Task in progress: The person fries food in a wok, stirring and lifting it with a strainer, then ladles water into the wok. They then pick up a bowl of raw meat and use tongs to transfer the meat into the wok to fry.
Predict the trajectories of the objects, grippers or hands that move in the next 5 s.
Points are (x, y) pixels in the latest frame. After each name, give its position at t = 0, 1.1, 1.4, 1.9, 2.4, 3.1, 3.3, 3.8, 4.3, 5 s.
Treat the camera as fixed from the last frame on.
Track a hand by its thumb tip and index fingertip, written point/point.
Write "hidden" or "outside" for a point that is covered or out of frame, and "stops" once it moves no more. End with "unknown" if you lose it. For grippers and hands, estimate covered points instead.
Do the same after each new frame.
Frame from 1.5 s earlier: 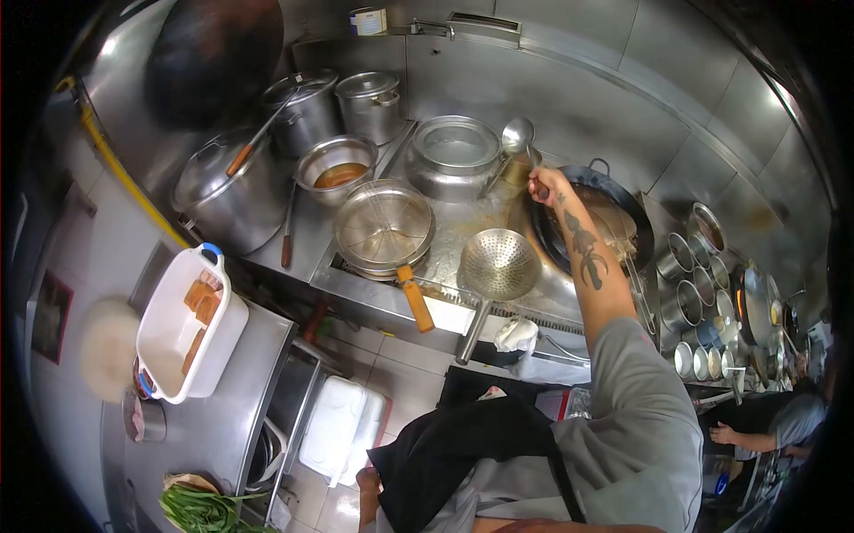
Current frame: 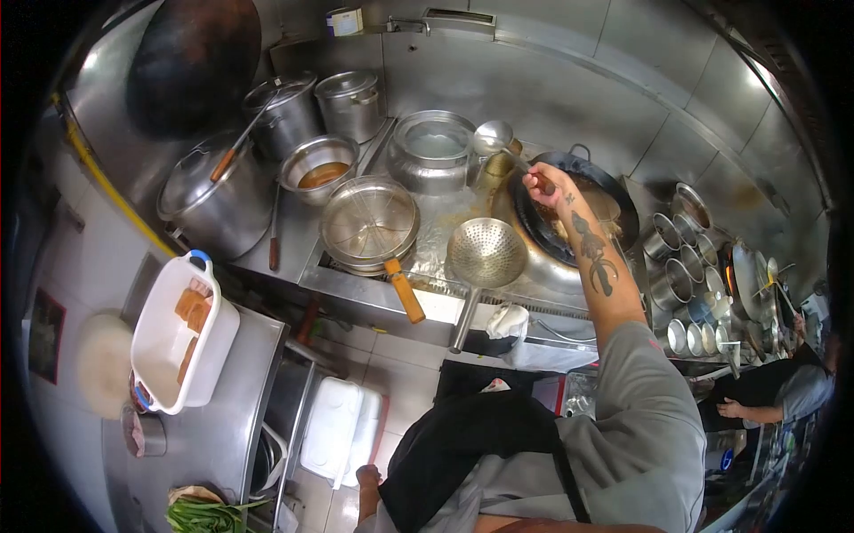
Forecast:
long-handled steel ladle: (504, 147) (451, 150) (464, 149) (512, 155) (519, 140) (545, 268) (567, 294) (682, 304) (653, 322) (643, 339)
left hand: (378, 470)/(378, 475) (394, 493)/(391, 494) (389, 489)/(384, 488) (377, 477)/(373, 475) (372, 481)/(368, 478) (370, 454)/(369, 455) (378, 449)/(376, 446) (427, 446)/(429, 443) (426, 483)/(424, 485) (572, 405)/(570, 404)
right hand: (530, 170)/(534, 172) (469, 164)/(472, 166) (496, 157)/(490, 161) (533, 180)/(536, 183) (530, 204)/(532, 207) (589, 349)/(589, 334) (611, 392)/(615, 370) (665, 415)/(674, 397) (635, 379)/(643, 372) (590, 515)/(587, 516)

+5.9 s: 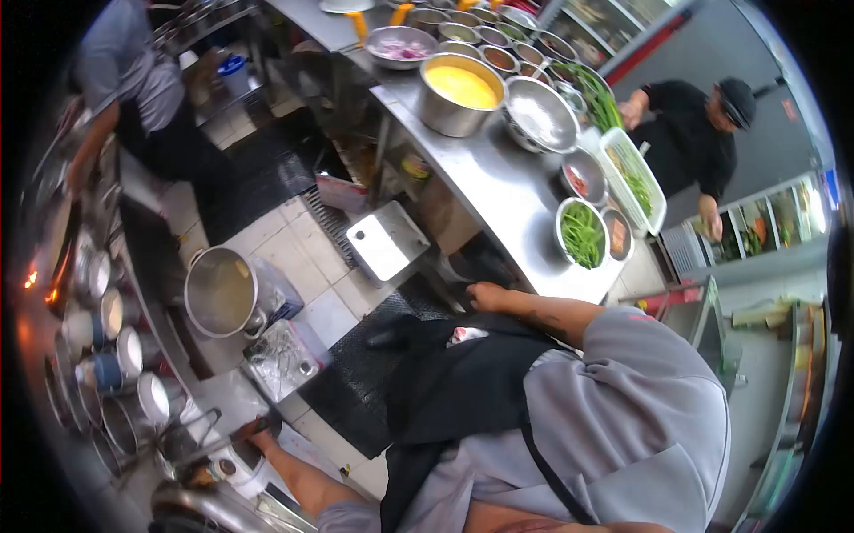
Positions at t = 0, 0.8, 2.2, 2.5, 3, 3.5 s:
left hand: (258, 415)/(252, 413) (461, 481)/(464, 480) (507, 429)/(507, 426) (507, 430)/(506, 429) (497, 454)/(495, 453) (502, 438)/(501, 435)
right hand: (475, 305)/(471, 296) (222, 479)/(207, 482) outside outside outside outside

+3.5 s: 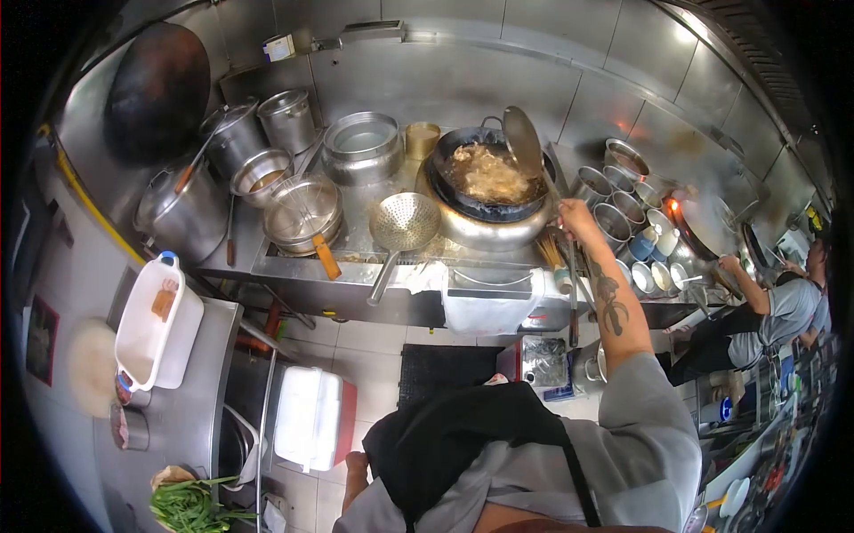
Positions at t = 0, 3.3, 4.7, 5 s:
wire-handled mesh skimmer: (527, 149) hidden hidden (495, 125)

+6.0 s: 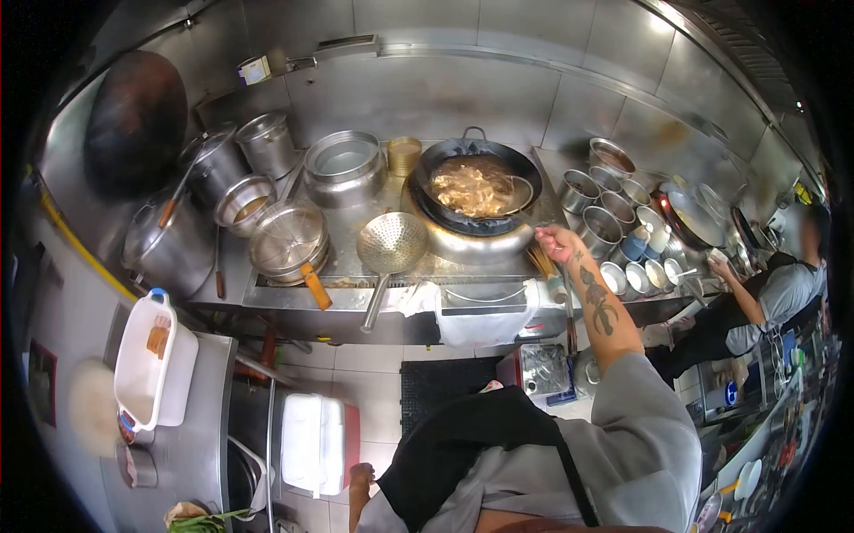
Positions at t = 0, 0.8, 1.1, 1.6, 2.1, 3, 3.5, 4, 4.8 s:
wire-handled mesh skimmer: (510, 197) (499, 159) (488, 146) (484, 158) (495, 182) (523, 168) (506, 177) (541, 157) (522, 177)
left hand: (376, 466)/(376, 468) (376, 481)/(379, 483) (373, 481)/(377, 483) (364, 472)/(365, 477) (411, 419)/(408, 424) (548, 347)/(539, 321) (549, 358)/(547, 345) (358, 458)/(354, 456) (362, 468)/(359, 468)
right hand: (543, 229)/(539, 230) (525, 207)/(521, 209) (525, 208)/(520, 209) (527, 226)/(521, 224) (543, 242)/(535, 245) (577, 240)/(568, 235) (560, 241)/(552, 238) (559, 210)/(554, 211) (540, 212)/(536, 211)

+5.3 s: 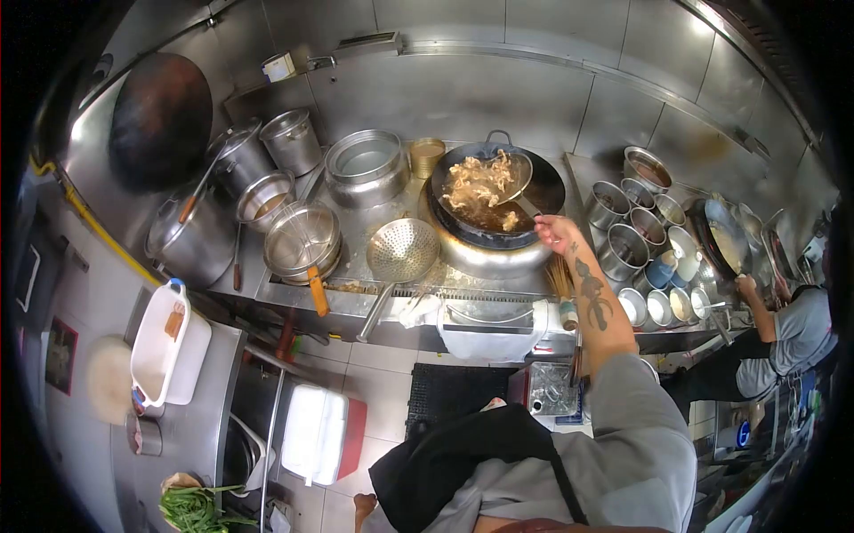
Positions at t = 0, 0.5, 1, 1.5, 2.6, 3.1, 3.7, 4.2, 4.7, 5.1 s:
wire-handled mesh skimmer: (510, 180) (495, 160) (543, 175) (513, 209) (483, 166) (477, 163) (488, 162) (478, 158) (494, 197) (541, 164)
left hand: (376, 498)/(374, 497) (352, 461)/(350, 459) (352, 460)/(352, 462) (356, 460)/(356, 463) unknown
right hand: (541, 218)/(538, 219) (540, 212)/(536, 213) (578, 228)/(574, 229) (544, 248)/(541, 248) (520, 222)/(518, 228) (532, 222)/(528, 223) (524, 209)/(526, 213) (539, 209)/(537, 210) (562, 252)/(558, 249) (577, 231)/(573, 230)

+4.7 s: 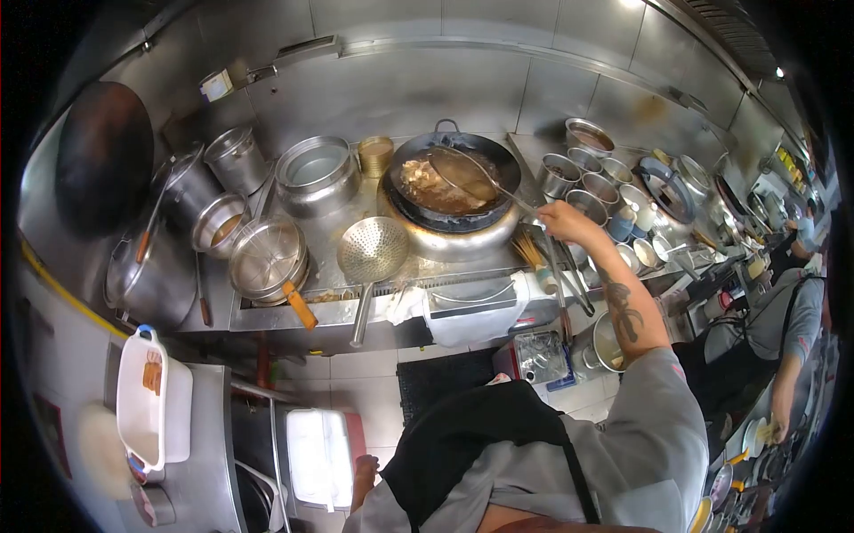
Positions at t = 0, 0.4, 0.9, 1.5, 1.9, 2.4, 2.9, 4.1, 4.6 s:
wire-handled mesh skimmer: (470, 177) (506, 142) (480, 153) (457, 135) (508, 150) (486, 168) (450, 150) (485, 187) (458, 185)
left hand: (379, 461)/(380, 463) (381, 470)/(380, 474) (383, 469)/(382, 475) (382, 469)/(381, 470) (382, 467)/(381, 467) (380, 480)/(380, 479) (385, 473)/(385, 472) (383, 477)/(383, 477) (392, 490)/(391, 491)
right hand: (542, 218)/(537, 217) (549, 199)/(544, 199) (508, 201)/(506, 209) (509, 185)/(503, 183) (542, 193)/(536, 196) (518, 206)/(514, 206) (509, 194)/(503, 193) (531, 216)/(526, 218) (513, 216)/(511, 219)

